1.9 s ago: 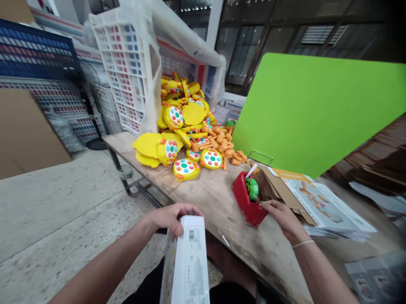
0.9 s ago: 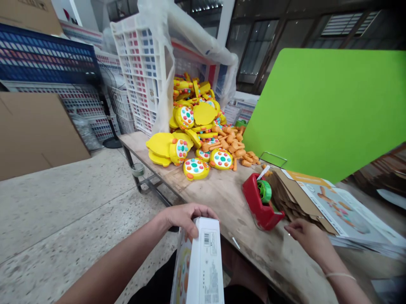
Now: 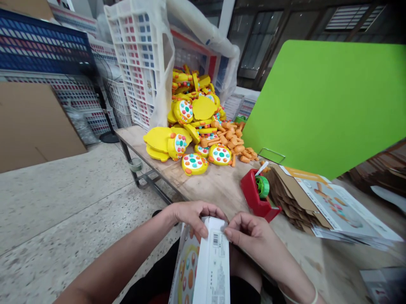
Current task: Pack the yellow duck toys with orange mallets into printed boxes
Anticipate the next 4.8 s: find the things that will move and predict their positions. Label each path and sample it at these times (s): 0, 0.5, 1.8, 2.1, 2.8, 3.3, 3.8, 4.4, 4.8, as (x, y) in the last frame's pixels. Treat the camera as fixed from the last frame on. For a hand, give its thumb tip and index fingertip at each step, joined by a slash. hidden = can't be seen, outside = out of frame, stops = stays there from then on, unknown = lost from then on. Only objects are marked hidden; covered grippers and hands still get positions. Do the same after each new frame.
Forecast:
printed duck whack-a-mole box: (203, 263) (203, 264) (201, 263) (203, 261) (204, 260) (203, 262) (204, 264) (200, 220) (207, 240)
left hand: (204, 244)/(223, 224) (204, 244)/(224, 223) (199, 242)/(221, 223) (196, 244)/(219, 223) (194, 247)/(218, 217) (194, 250)/(219, 217) (192, 252)/(220, 219) (165, 228)/(162, 195) (172, 236)/(170, 205)
right hand: (221, 228)/(231, 236) (225, 228)/(233, 234) (232, 218)/(228, 238) (222, 228)/(223, 244) (217, 230)/(212, 234) (222, 210)/(208, 233) (215, 239)/(208, 237) (233, 233)/(227, 217) (251, 249)/(254, 216)

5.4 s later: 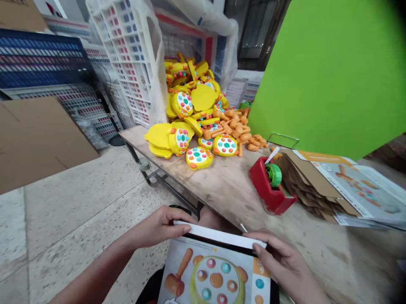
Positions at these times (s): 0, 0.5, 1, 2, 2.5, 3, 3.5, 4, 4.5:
printed duck whack-a-mole box: (216, 269) (214, 275) (216, 272) (217, 277) (217, 276) (197, 202) (251, 179) (247, 182) (249, 183)
left hand: (192, 229)/(197, 230) (188, 245)/(202, 228) (199, 229)/(208, 230) (195, 259)/(199, 235) (193, 250)/(193, 242) (158, 203)/(176, 187) (241, 188)/(251, 183) (230, 195)/(248, 181) (230, 195)/(248, 182)
right hand: (252, 242)/(243, 237) (251, 261)/(241, 240) (255, 243)/(245, 243) (260, 279)/(255, 255) (263, 282)/(256, 268) (314, 220)/(308, 214) (281, 186)/(281, 192) (288, 191)/(288, 199) unknown

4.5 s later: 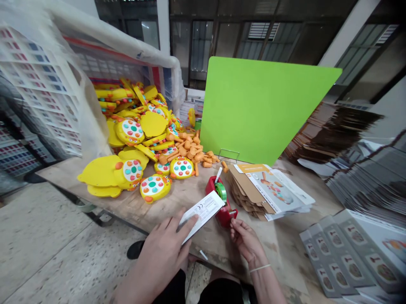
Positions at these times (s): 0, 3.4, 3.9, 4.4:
printed duck whack-a-mole box: (197, 218) hidden hidden (187, 243)
yellow duck toy: (155, 187) hidden (163, 196) (160, 169)

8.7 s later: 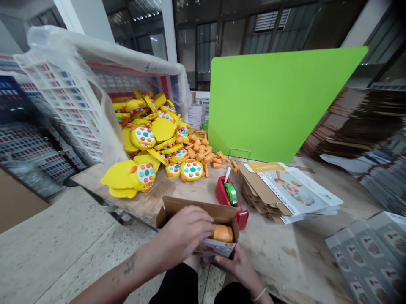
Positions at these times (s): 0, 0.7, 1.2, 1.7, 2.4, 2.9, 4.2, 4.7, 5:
printed duck whack-a-mole box: hidden (214, 239) (214, 238) (215, 234) (215, 231) (206, 228) (204, 227) (208, 226) (208, 224)
yellow duck toy: hidden (205, 234) (206, 233) (198, 235) (194, 233) (196, 222) hidden hidden hidden
orange toy mallet: (221, 234) (237, 239) (234, 239) hidden hidden (225, 225) hidden hidden hidden
left hand: (203, 230)/(212, 230) (182, 224)/(183, 211) (190, 227)/(185, 210) unknown

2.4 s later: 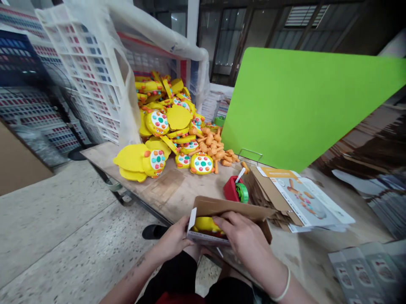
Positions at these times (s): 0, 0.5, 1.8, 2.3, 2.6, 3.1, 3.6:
printed duck whack-a-mole box: (225, 226) (219, 222) (220, 221) (224, 222) (223, 220) (222, 211) (223, 211)
yellow duck toy: (209, 225) (210, 215) hidden hidden hidden hidden hidden
left hand: (191, 242)/(199, 214) (189, 205)/(197, 194) (192, 223)/(204, 213) (211, 226)/(229, 224) (210, 224)/(228, 222) (215, 218)/(229, 213) (213, 218)/(227, 212)
right hand: (227, 225)/(216, 220) (254, 216)/(251, 204) (250, 230)/(245, 224) (248, 231)/(245, 227) (250, 229)/(247, 226) (252, 205)/(253, 211) (258, 221)/(256, 226)

